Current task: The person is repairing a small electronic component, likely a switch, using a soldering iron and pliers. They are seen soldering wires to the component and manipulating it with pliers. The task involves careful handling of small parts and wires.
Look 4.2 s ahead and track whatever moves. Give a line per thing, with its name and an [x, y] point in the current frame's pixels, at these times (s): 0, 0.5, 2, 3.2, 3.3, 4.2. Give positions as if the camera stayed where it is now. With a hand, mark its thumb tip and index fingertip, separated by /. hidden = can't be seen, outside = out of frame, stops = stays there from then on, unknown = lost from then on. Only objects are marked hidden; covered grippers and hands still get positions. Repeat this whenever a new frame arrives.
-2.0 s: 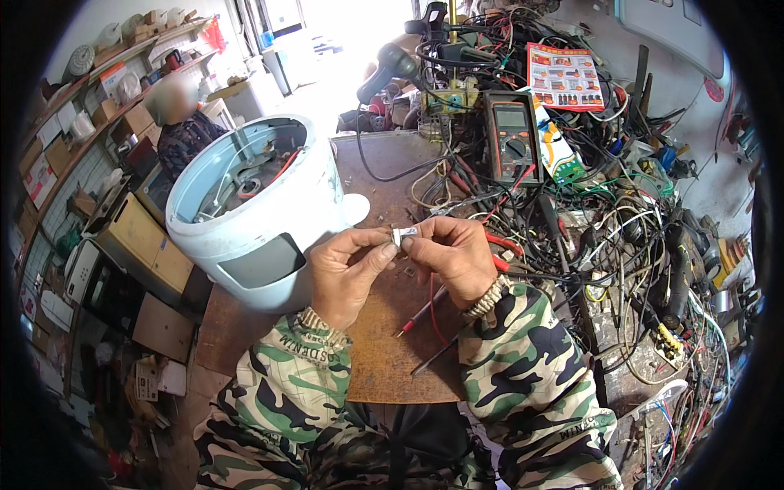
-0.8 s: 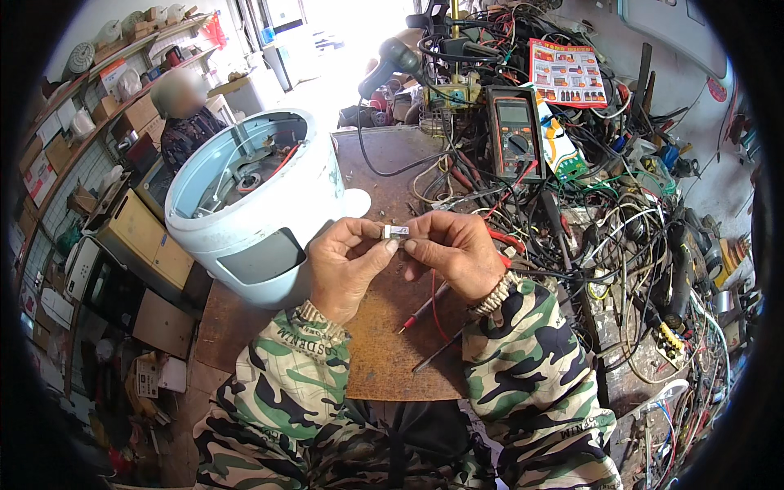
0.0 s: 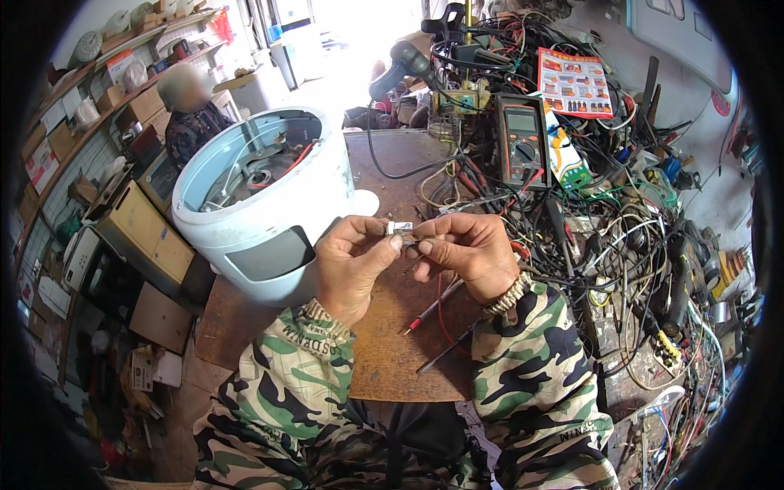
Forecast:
right hand: [423, 246]/[413, 236] [428, 247]/[419, 228] [426, 255]/[422, 252] [423, 240]/[421, 211] [419, 243]/[416, 215] [417, 246]/[416, 220]

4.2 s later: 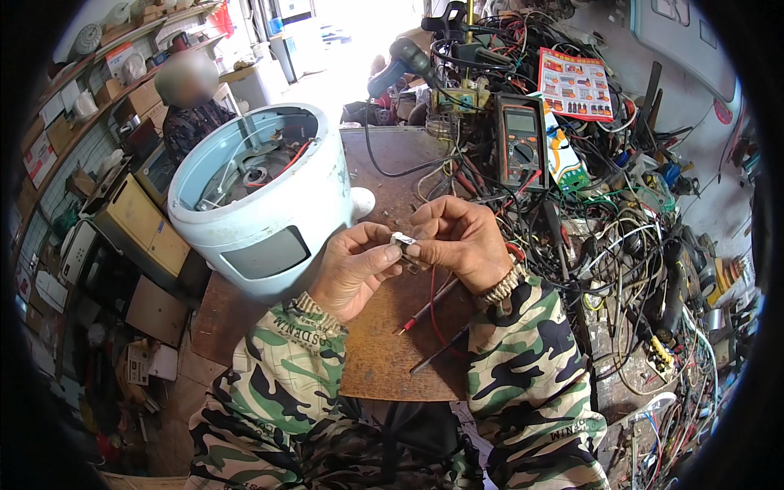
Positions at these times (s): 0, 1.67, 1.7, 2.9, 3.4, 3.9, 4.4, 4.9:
small white switch with metal contact strips: [403, 243] [405, 240] [406, 240] [393, 238] [391, 242] [388, 241] [370, 232] [343, 225]
left hand: [388, 248]/[390, 234] [394, 248]/[399, 235] [394, 248]/[399, 235] [379, 242]/[389, 222] [386, 246]/[391, 226] [383, 246]/[389, 226] [357, 235]/[363, 209] [327, 232]/[333, 198]
right hand: [414, 247]/[413, 220] [413, 241]/[411, 236] [414, 241]/[412, 237] [403, 249]/[405, 235] [403, 249]/[401, 238] [431, 226]/[431, 218] [478, 247]/[476, 240] [425, 261]/[423, 252]

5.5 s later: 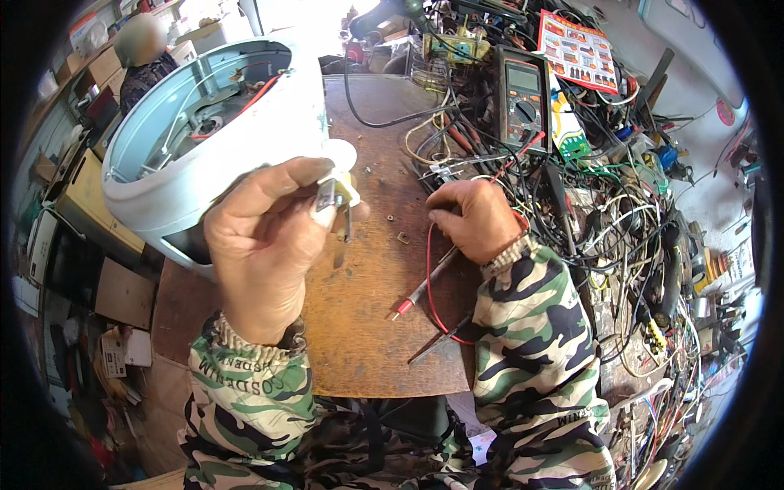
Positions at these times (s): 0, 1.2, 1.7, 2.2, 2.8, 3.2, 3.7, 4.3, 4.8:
small white switch with metal contact strips: [337, 192] [324, 195] [321, 191] [310, 307] [303, 320] [329, 311] [362, 324] [319, 360] [303, 348]
short red wire piece: hidden hidden hidden hidden [527, 181] [535, 186] [423, 214] hidden hidden
left hand: [313, 200]/[321, 157] [305, 205]/[314, 161] [298, 199]/[307, 157] [300, 307]/[308, 290] [296, 318]/[302, 299] [321, 320]/[327, 293] [351, 330]/[359, 308] [309, 357]/[316, 351] [299, 341]/[308, 335]
right hand: [436, 213]/[433, 203] [634, 132]/[627, 132] unknown

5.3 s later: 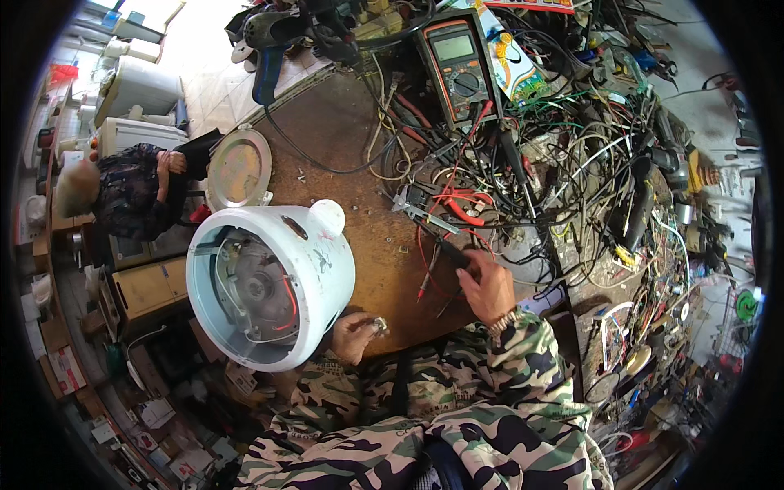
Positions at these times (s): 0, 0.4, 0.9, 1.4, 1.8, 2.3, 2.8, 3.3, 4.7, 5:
small white switch with metal contact strips: [380, 326] [381, 323] [372, 322] [372, 320] [376, 327] [327, 364] [275, 369] hidden [375, 288] [376, 287]
pale blue rice cooker body: [270, 285] [270, 285] [270, 285] [270, 285] [270, 285] [268, 285] [298, 323] [267, 303] [265, 285] [265, 285]
left hand: [372, 326]/[377, 317] [377, 322]/[381, 315] [366, 318]/[369, 312] [365, 316]/[366, 310] [370, 330]/[372, 320] [321, 366]/[324, 354] [269, 373]/[271, 363] [289, 385]/[290, 367] [376, 289]/[373, 280] [377, 288]/[373, 279]
right hand: [460, 271]/[466, 254] [410, 287]/[418, 268] [498, 262]/[509, 248] [488, 264]/[504, 250] [404, 284]/[413, 263] [325, 304]/[338, 253] [368, 356]/[380, 309] [314, 325]/[332, 269] [600, 360]/[619, 355] [590, 349]/[605, 342]

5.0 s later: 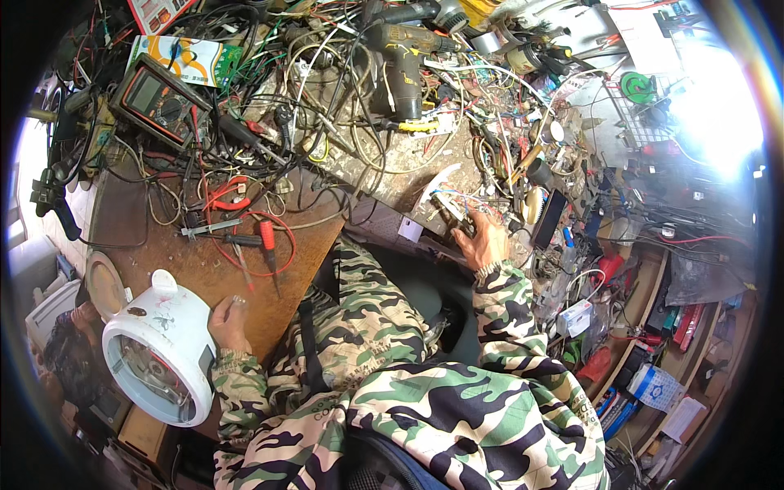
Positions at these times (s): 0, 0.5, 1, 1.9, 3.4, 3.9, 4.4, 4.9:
small white switch with metal contact strips: [239, 301] [241, 301] [246, 299] [236, 302] [232, 301] [234, 310] [224, 295] [226, 291]
white control panel with metal lever and wires: [441, 192] [436, 186] [252, 231] [199, 278] [211, 271] [190, 263] [180, 258] [182, 255]
left hand: [238, 302]/[234, 296] [239, 301]/[236, 295] [243, 301]/[239, 295] [235, 304]/[228, 293] [233, 303]/[223, 293] [234, 309]/[224, 301] [224, 296]/[214, 287] [225, 293]/[218, 283]
right hand: [459, 231]/[473, 214] [463, 220]/[468, 212] [309, 249]/[310, 234] [234, 255]/[221, 249] [177, 269]/[184, 256] [180, 229]/[180, 237] [189, 215]/[187, 221] [190, 215]/[189, 221]

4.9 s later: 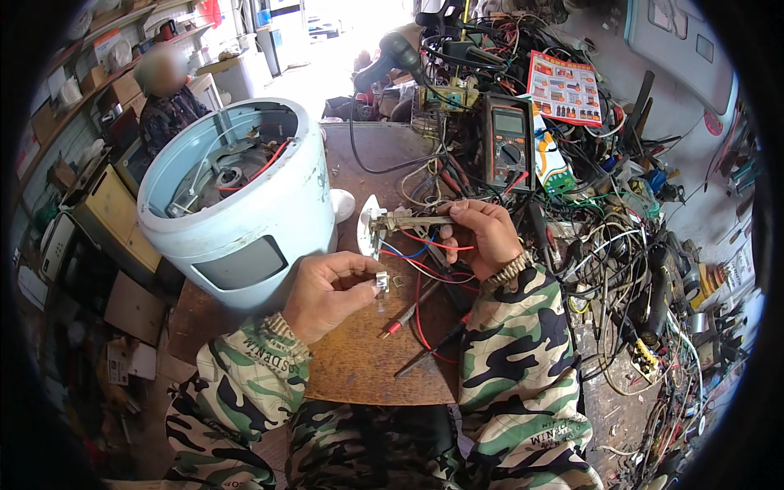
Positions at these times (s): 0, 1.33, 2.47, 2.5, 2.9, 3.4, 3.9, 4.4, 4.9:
small white switch with metal contact strips: [381, 284] [380, 283] [381, 283] [381, 283] [385, 310] [364, 299] [368, 306] stops
left hand: [373, 287]/[380, 274] [372, 287]/[379, 273] [374, 286]/[381, 273] [374, 286]/[381, 273] [379, 312]/[382, 300] [366, 305]/[367, 292] [359, 268]/[357, 253] [374, 240]/[374, 216] [378, 232]/[375, 213]
right hand: [455, 207]/[443, 211] [454, 208]/[443, 214] [455, 206]/[442, 213] [455, 206]/[442, 213] [461, 206]/[450, 214] [452, 203]/[441, 209] [447, 205]/[435, 211] [444, 199]/[428, 209] [507, 176]/[488, 190]

